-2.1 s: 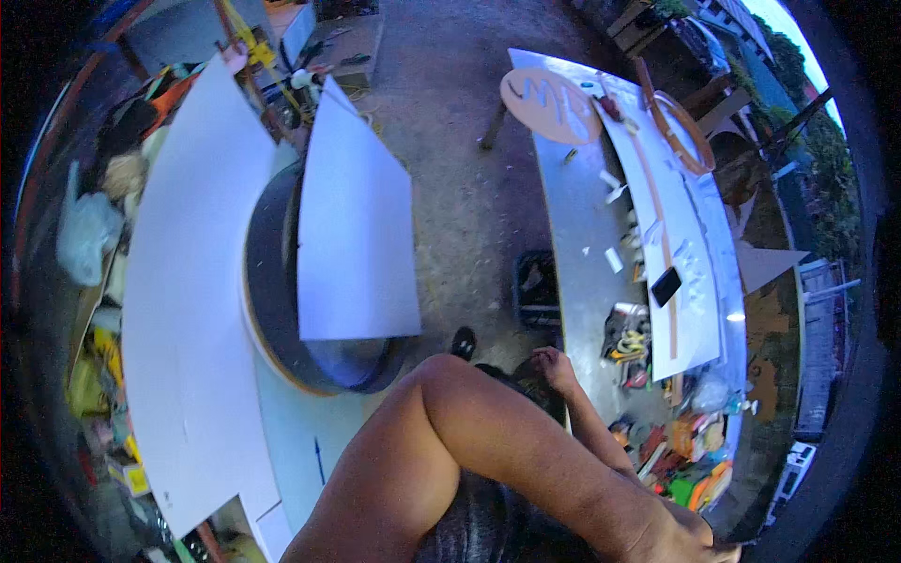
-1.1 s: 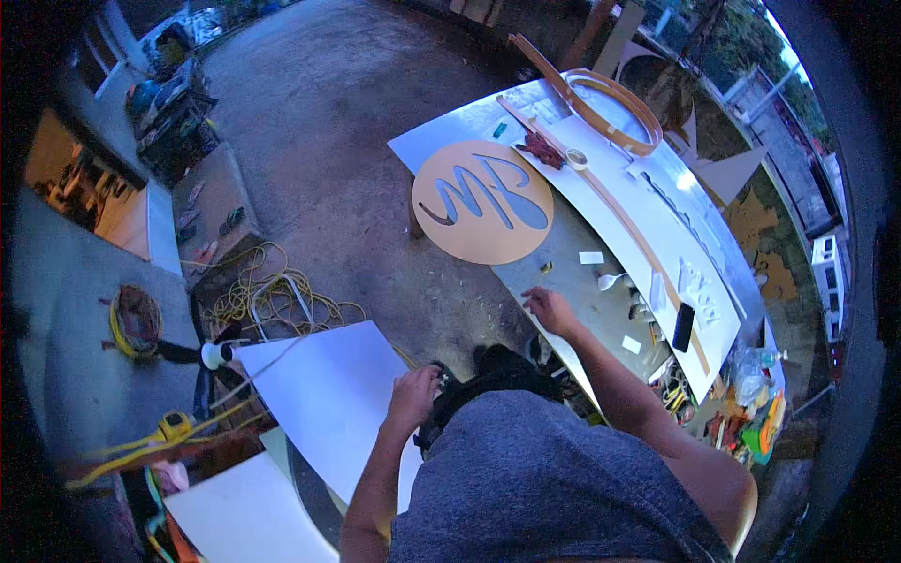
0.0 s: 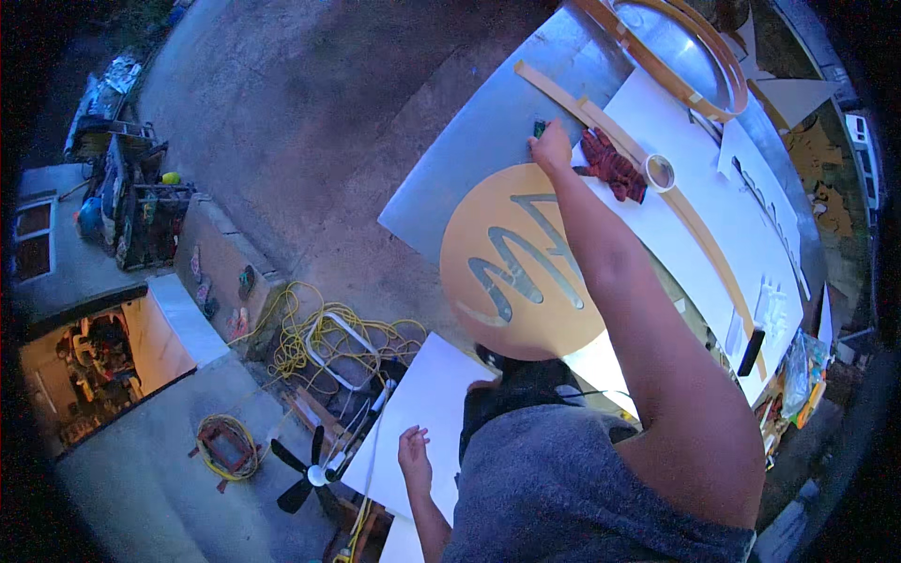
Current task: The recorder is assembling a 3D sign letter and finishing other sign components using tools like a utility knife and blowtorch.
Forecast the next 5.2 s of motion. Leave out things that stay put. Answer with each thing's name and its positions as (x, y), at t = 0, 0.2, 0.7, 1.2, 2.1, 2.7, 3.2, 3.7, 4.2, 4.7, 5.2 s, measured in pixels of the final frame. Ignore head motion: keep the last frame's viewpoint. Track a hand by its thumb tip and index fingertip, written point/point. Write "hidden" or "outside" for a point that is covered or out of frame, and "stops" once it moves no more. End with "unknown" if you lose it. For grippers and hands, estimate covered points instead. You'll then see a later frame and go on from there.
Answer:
small green lighter: (539, 129) (535, 125) (528, 368) (490, 392) (616, 477) (573, 489) (533, 481) (552, 505) (560, 510) (573, 516) (580, 530)
left hand: (419, 435)/(418, 428) (418, 437)/(419, 431) (487, 461)/(505, 452) outside/(581, 552) outside outside outside outside outside (667, 548)/(667, 546) (665, 545)/(668, 541)
right hand: (533, 138)/(550, 127) (527, 137)/(543, 132) (525, 362)/(529, 345) (494, 386)/(496, 374) (600, 467)/(610, 463) (555, 481)/(561, 480) (519, 472)/(522, 473) (540, 495)/(543, 495) (551, 500)/(551, 501) (563, 508)/(563, 509) (571, 523)/(572, 522)

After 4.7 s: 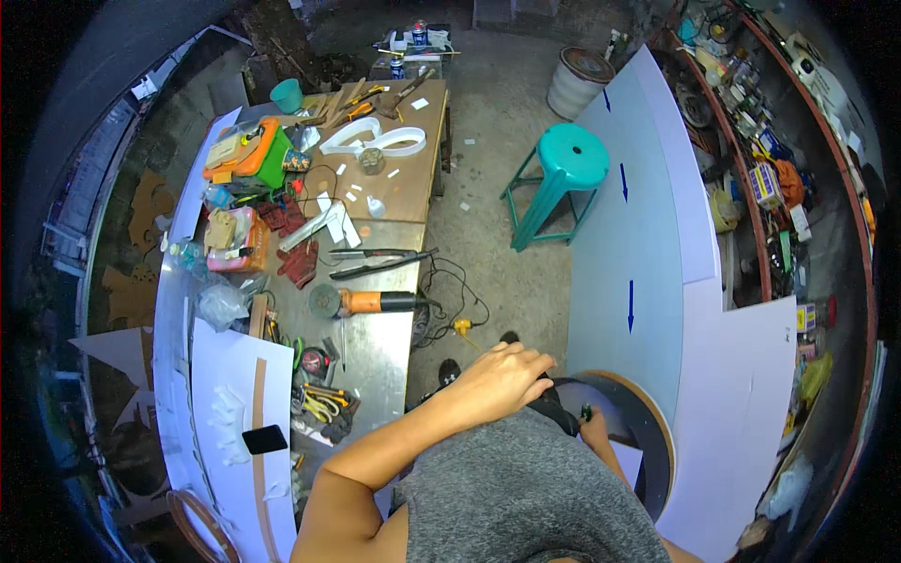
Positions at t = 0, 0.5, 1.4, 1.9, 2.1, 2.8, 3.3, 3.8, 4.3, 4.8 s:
small green lighter: (586, 414) (621, 332) (585, 159) (517, 81) (488, 53) (402, 61) (400, 72) (399, 73) (386, 59) (383, 73)
left hand: (546, 386)/(549, 364) (572, 282)/(564, 265) (511, 138)/(503, 135) (459, 97)/(451, 98) (450, 88)/(440, 92) (472, 86)/(462, 93) (474, 98)/(464, 105) (495, 80)/(488, 89) (509, 74)/(502, 83) (520, 70)/(517, 79)
right hand: (582, 419)/(586, 413) (619, 337)/(619, 330) (579, 164)/(582, 167) (513, 85)/(515, 87) (483, 59)/(484, 60) (403, 65)/(402, 62) (403, 78)/(401, 72) (404, 77)/(400, 73) (380, 61)/(390, 66) (376, 72)/(387, 76)

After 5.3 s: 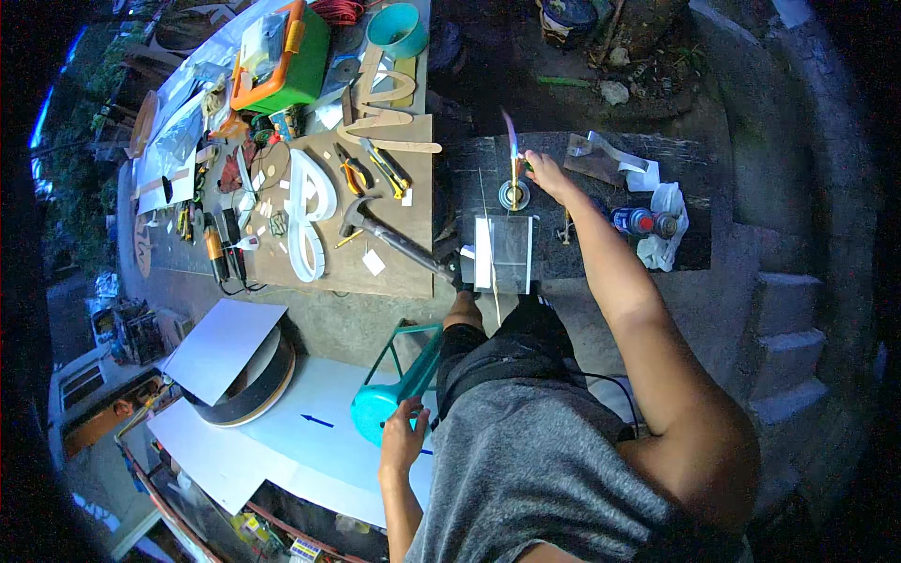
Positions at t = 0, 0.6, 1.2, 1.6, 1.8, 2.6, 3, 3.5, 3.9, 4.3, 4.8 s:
small green lighter: (525, 163) (558, 251) (549, 248) (549, 248) (549, 248) hidden hidden hidden hidden hidden hidden
thin metal rod: (493, 274) (493, 274) (493, 274) (496, 281) (498, 277) (521, 240) (524, 240) (525, 238) (524, 236) (522, 239) (503, 215)
left hand: (425, 412)/(416, 402) (426, 409)/(420, 397) (433, 399)/(426, 387) (433, 390)/(428, 379) (418, 384)/(414, 373) (384, 374)/(381, 362) (389, 377)/(386, 367) (392, 379)/(389, 368) (392, 378)/(389, 368) (393, 376)/(389, 367) (407, 371)/(404, 362)
right hand: (531, 147)/(520, 158) (556, 255)/(558, 253) (527, 269)/(537, 269) (490, 276)/(506, 269) (493, 272)/(506, 267) (521, 233)/(529, 239) (523, 232)/(531, 237) (522, 228)/(533, 238) (518, 229)/(536, 231) (527, 223)/(546, 218) (495, 252)/(502, 241)

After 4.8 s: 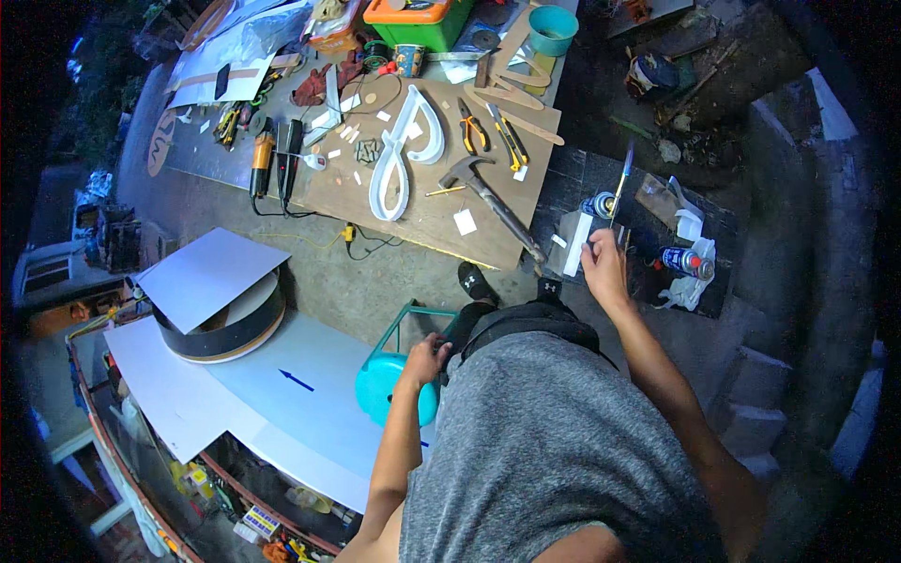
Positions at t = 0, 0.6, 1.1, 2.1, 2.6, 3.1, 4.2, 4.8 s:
teal plastic stool: (394, 377) (394, 377) (394, 377) (395, 366) (381, 321) hidden hidden hidden
left hand: (448, 345)/(443, 336) (406, 309)/(406, 305) (427, 335)/(428, 333) (429, 375)/(428, 368) (399, 309)/(401, 309) (353, 231)/(355, 231) (364, 103)/(365, 90) (368, 104)/(372, 94)
right hand: (586, 247)/(596, 239) (534, 271)/(542, 261) (566, 247)/(569, 235) (480, 200)/(481, 189) (483, 203)/(486, 193) (485, 212)/(488, 205) (466, 302)/(468, 296) (463, 304)/(466, 299)

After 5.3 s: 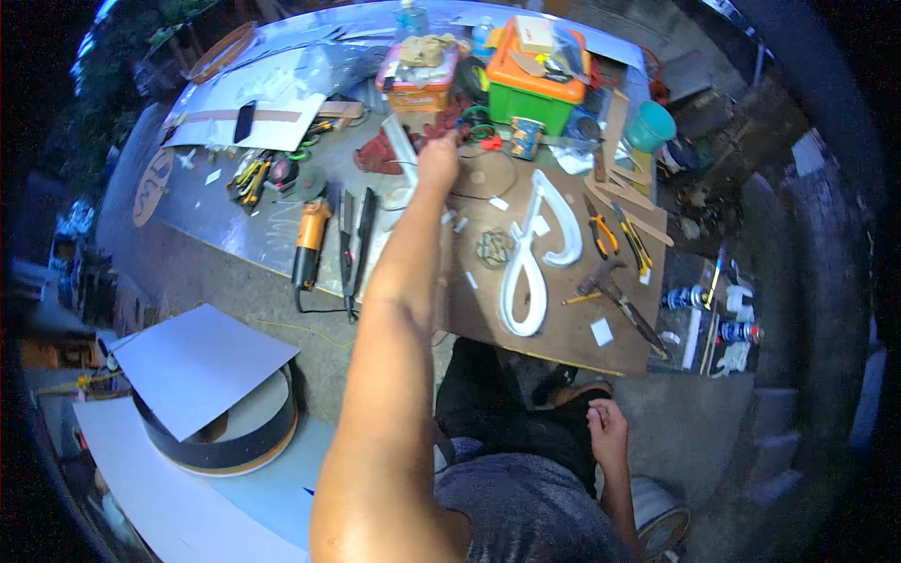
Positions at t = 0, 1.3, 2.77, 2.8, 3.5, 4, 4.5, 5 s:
flat white plastic strip: (408, 186) (521, 213) (565, 412) (562, 415) (594, 395) (591, 390) (585, 389) (580, 393)
left hand: (447, 148)/(455, 139) (519, 171)/(523, 165) (584, 365)/(582, 352) (585, 369)/(583, 357) (533, 355)/(540, 352) (539, 362)/(546, 359) (546, 384)/(549, 355) (539, 393)/(552, 361)
right hand: (592, 411)/(591, 405) (586, 420)/(587, 416) (603, 376)/(602, 365) (600, 376)/(598, 367) (645, 382)/(636, 379) (639, 380)/(630, 376) (633, 381)/(625, 378) (622, 380)/(615, 381)

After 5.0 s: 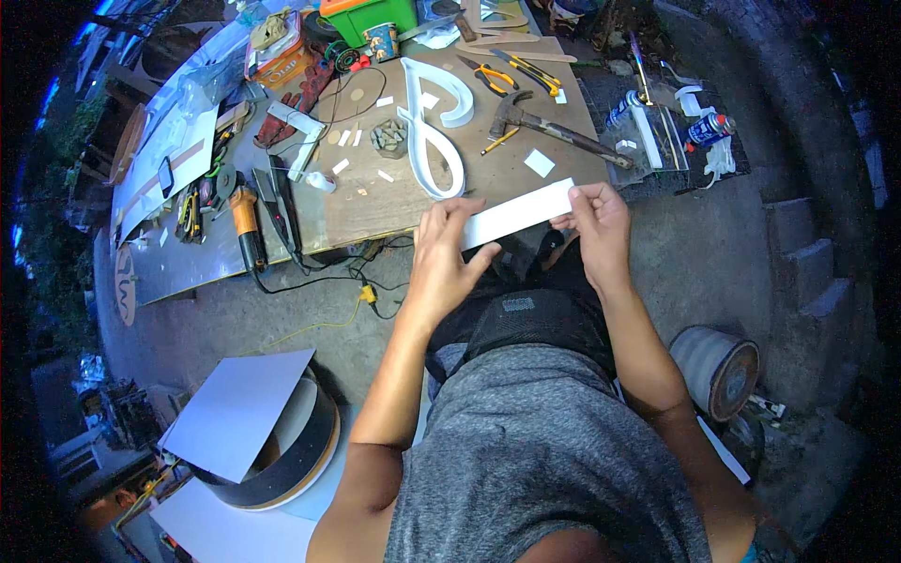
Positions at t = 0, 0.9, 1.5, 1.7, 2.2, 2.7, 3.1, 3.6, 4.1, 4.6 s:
flat white plastic strip: (517, 214) (485, 271) (353, 194) (359, 196) (358, 205) stops
white 3D script sign letter: (432, 127) (432, 127) (432, 127) (432, 127) (432, 127) (431, 127) (429, 115) (476, 135) (514, 166) (572, 180)
left hand: (487, 243)/(476, 200) (488, 283)/(493, 286) (367, 205)/(350, 189) (369, 199)/(345, 179) (413, 161)/(401, 167) (409, 159)/(405, 164) (405, 156)/(401, 158) (445, 196)/(462, 192) (486, 229)/(496, 217) (485, 241)/(499, 233)
right hand: (571, 189)/(566, 196) (497, 257)/(495, 254) (548, 232)/(541, 238) (545, 246)/(540, 244) (545, 259)/(541, 253) (541, 265)/(537, 259) (543, 264)/(538, 258) (562, 202)/(554, 179) (570, 189)/(566, 144) (568, 197)/(570, 164)

